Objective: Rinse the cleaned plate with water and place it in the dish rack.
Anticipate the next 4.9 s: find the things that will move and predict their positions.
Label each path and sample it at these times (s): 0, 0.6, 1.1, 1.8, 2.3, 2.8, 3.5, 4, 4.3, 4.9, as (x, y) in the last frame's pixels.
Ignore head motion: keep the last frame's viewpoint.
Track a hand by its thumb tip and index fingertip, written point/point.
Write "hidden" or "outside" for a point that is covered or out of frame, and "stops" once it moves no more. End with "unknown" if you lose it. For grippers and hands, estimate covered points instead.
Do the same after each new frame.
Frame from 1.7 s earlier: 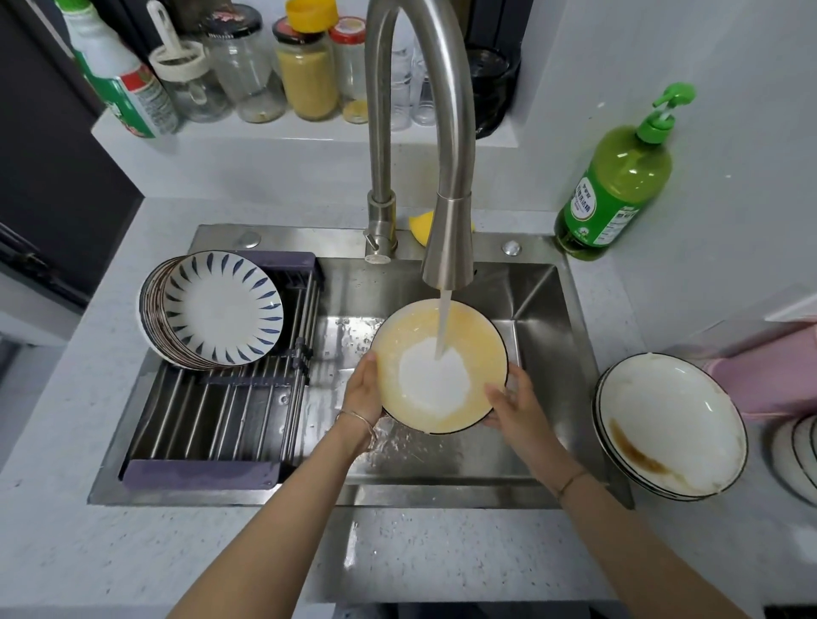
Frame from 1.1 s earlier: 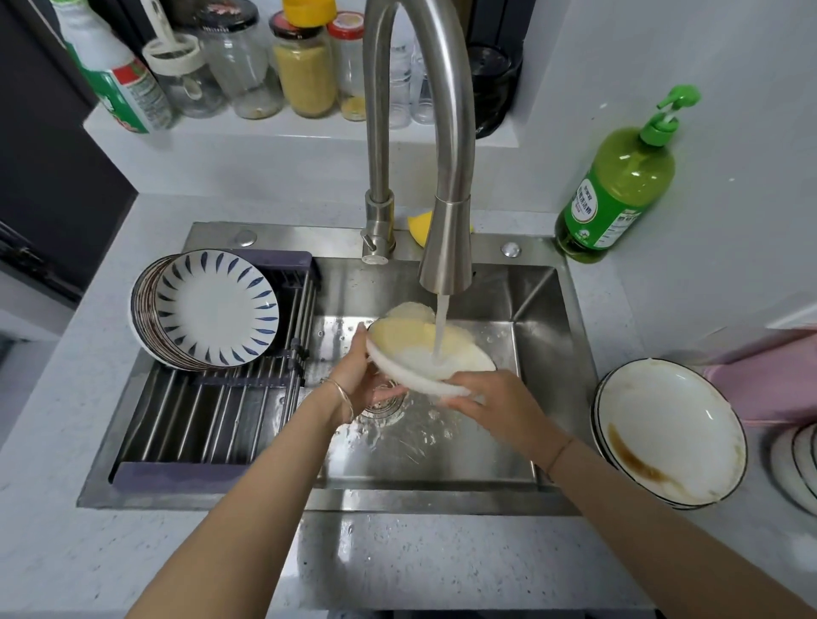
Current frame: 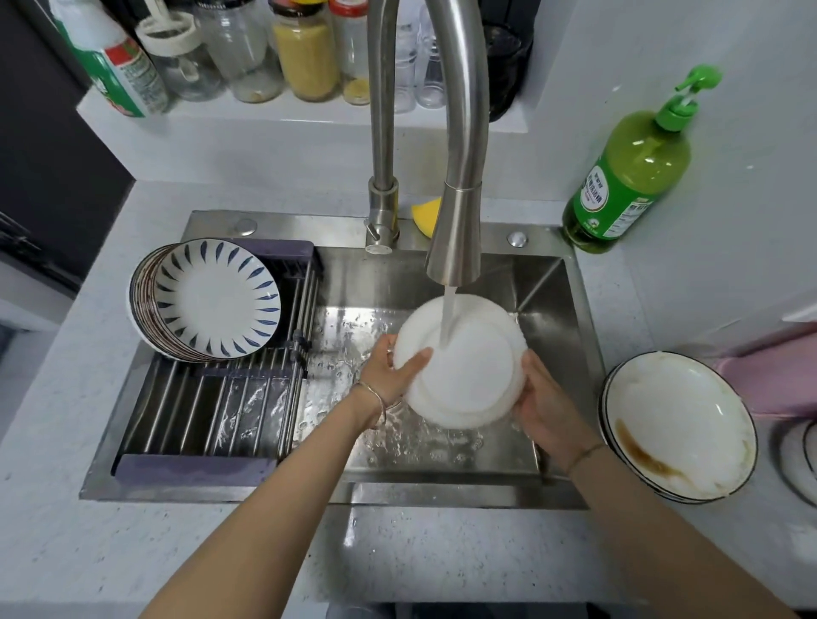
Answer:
white plate with black rim: (461, 361) (417, 366) (470, 371) (439, 347) (456, 356) (434, 334) (432, 360) (423, 356) (416, 357) (279, 287)
left hand: (431, 351)/(408, 344) (373, 346)/(369, 368) (412, 328)/(420, 351) (394, 325)/(406, 327) (411, 361)/(418, 363) (374, 329)/(386, 321) (387, 333)/(399, 346) (380, 334)/(369, 333) (353, 333)/(372, 352) (139, 289)/(140, 275)
right hand: (522, 351)/(504, 340) (468, 339)/(455, 328) (526, 360)/(507, 350) (487, 344)/(496, 327) (508, 339)/(496, 345) (472, 370)/(495, 319) (470, 348)/(454, 346) (483, 350)/(459, 341) (457, 334)/(437, 326) (213, 243)/(225, 244)

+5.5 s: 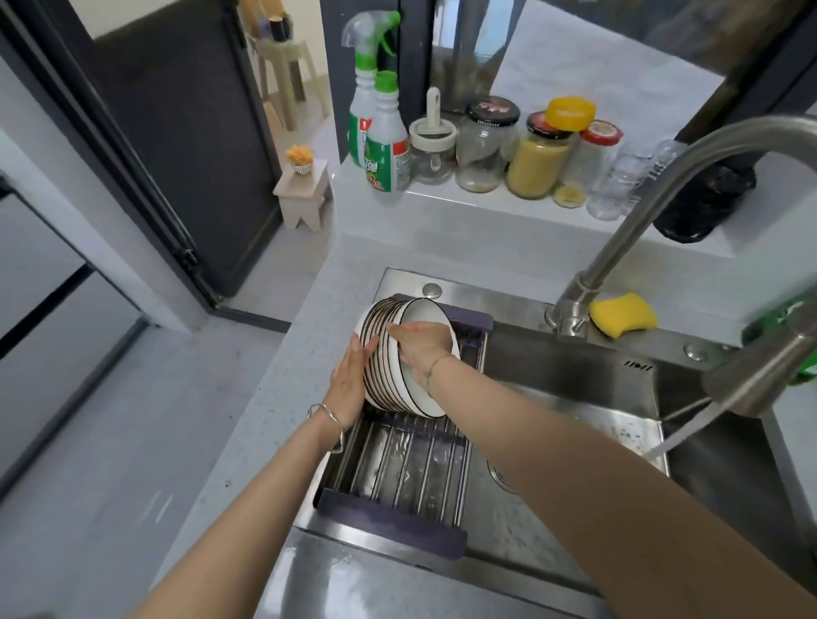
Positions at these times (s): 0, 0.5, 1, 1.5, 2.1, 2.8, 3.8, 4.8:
white plate with black rim: (426, 357) (423, 355) (409, 353) stops
white plate with black rim: outside outside outside outside outside (614, 461) (609, 452) (603, 442)
left hand: (354, 339)/(376, 333) (431, 369)/(430, 372) (756, 520)/(738, 527) outside outside (608, 422)/(582, 434) (580, 418)/(582, 406) (567, 409)/(573, 419)
right hand: (382, 323)/(396, 328) (483, 381)/(476, 380) outside outside outside (706, 493)/(704, 467) (698, 492)/(682, 476) (694, 530)/(671, 482)

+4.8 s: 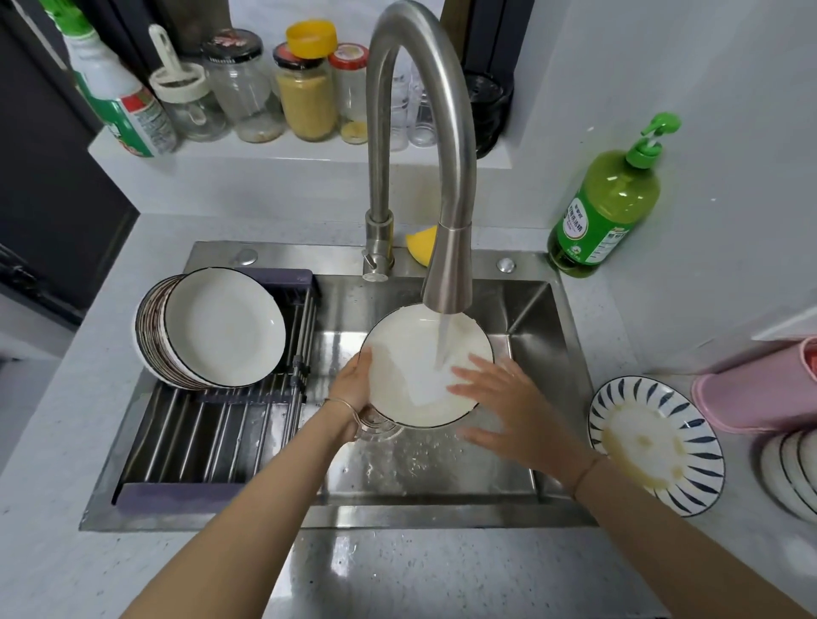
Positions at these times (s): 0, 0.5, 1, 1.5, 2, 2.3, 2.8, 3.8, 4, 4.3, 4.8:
white plate with black rim: (426, 366) (435, 374) (444, 410) (419, 373) (446, 403) (461, 395) (432, 370) (442, 383) (431, 362) (431, 378) (431, 386)
left hand: (368, 345)/(384, 352) (372, 350)/(381, 370) (409, 377)/(404, 384) (380, 357)/(367, 358) (409, 386)/(394, 391) (429, 377)/(409, 368) (406, 371)/(404, 360) (381, 355)/(391, 347) (369, 344)/(382, 340) (377, 360)/(394, 372) (387, 364)/(396, 379)
right hand: (455, 425)/(447, 388) (460, 369)/(450, 370) (495, 391)/(477, 386) (470, 353)/(458, 345) (500, 376)/(479, 375) (515, 380)/(497, 372) (409, 413)/(410, 397) (485, 401)/(480, 394) (463, 402)/(486, 343) (453, 422)/(449, 410) (474, 363)/(453, 363)

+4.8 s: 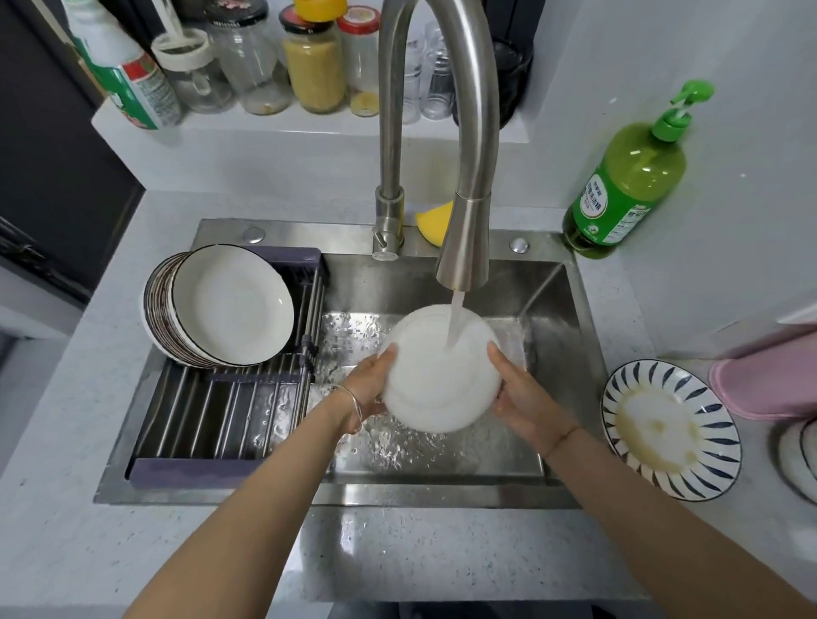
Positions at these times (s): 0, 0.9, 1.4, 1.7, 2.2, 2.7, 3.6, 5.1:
white plate with black rim: (440, 368) (380, 344) (265, 301) (253, 300) (241, 305) stops
white plate with blue petal pattern: (670, 429) (670, 429) (670, 429) (670, 429) (670, 429) (670, 429) (664, 424) (442, 362)
left hand: (397, 344)/(405, 360) (329, 325)/(350, 339) (170, 298)/(155, 273) (205, 336)/(172, 290) (206, 333)/(170, 290) (379, 358)/(375, 356) (610, 404)/(602, 398) (384, 340)/(392, 329)
right hand: (486, 344)/(464, 344) (398, 305)/(390, 310) (220, 263)/(234, 257) (197, 265)/(202, 259) (168, 278)/(178, 282) (477, 361)/(477, 366) (719, 463)/(710, 451) (490, 365)/(484, 360)

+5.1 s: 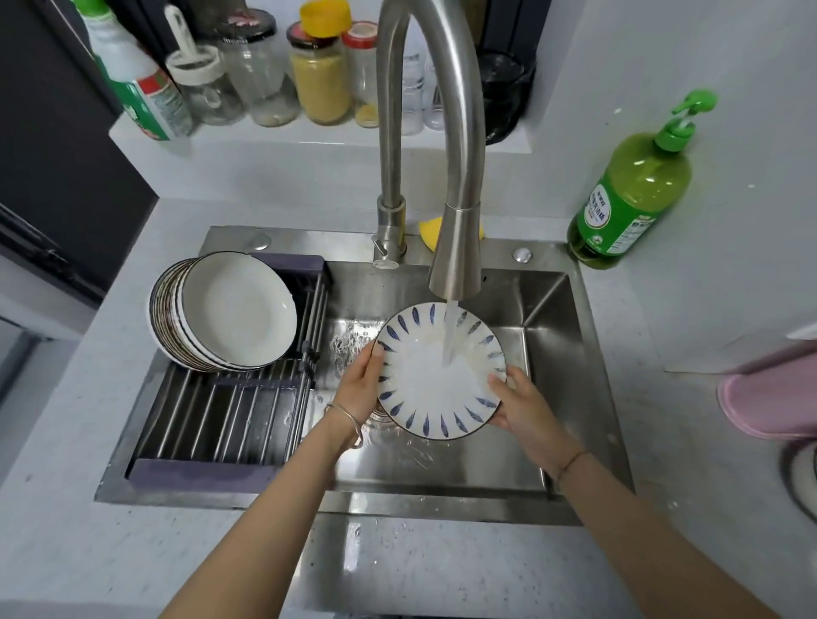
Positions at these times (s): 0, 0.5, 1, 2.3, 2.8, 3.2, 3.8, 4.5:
white plate with blue petal pattern: (439, 370) (460, 377) (438, 364) (465, 374) (432, 374) (463, 391) (446, 362) (450, 367)
left hand: (381, 347)/(390, 337) (399, 358)/(413, 366) (380, 335)/(398, 347) (442, 373)/(420, 352) (384, 351)/(398, 362) (405, 356)/(422, 365) (421, 345)/(433, 356) (402, 350)/(426, 365)
right hand: (487, 375)/(483, 369) (511, 378)/(510, 368) (453, 410)/(441, 400) (526, 350)/(500, 342) (473, 345)/(459, 328) (521, 364)/(495, 356) (428, 406)/(423, 382) (509, 347)/(491, 318)

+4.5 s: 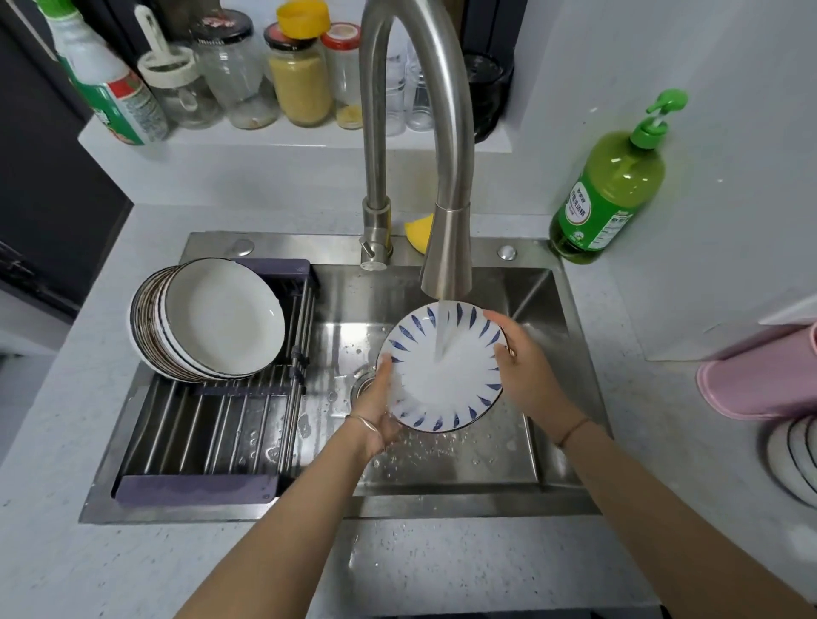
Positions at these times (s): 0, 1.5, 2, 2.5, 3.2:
white plate with blue petal pattern: (443, 366) (423, 354) (417, 346) (382, 347) (218, 305)
left hand: (394, 352)/(419, 366) (375, 242)/(380, 262) (368, 225)/(364, 256) (336, 332)/(339, 326) (197, 378)/(144, 292)
right hand: (500, 344)/(481, 316) (466, 339)/(454, 330) (461, 328)/(447, 321) (400, 317)/(396, 326) (204, 277)/(226, 293)

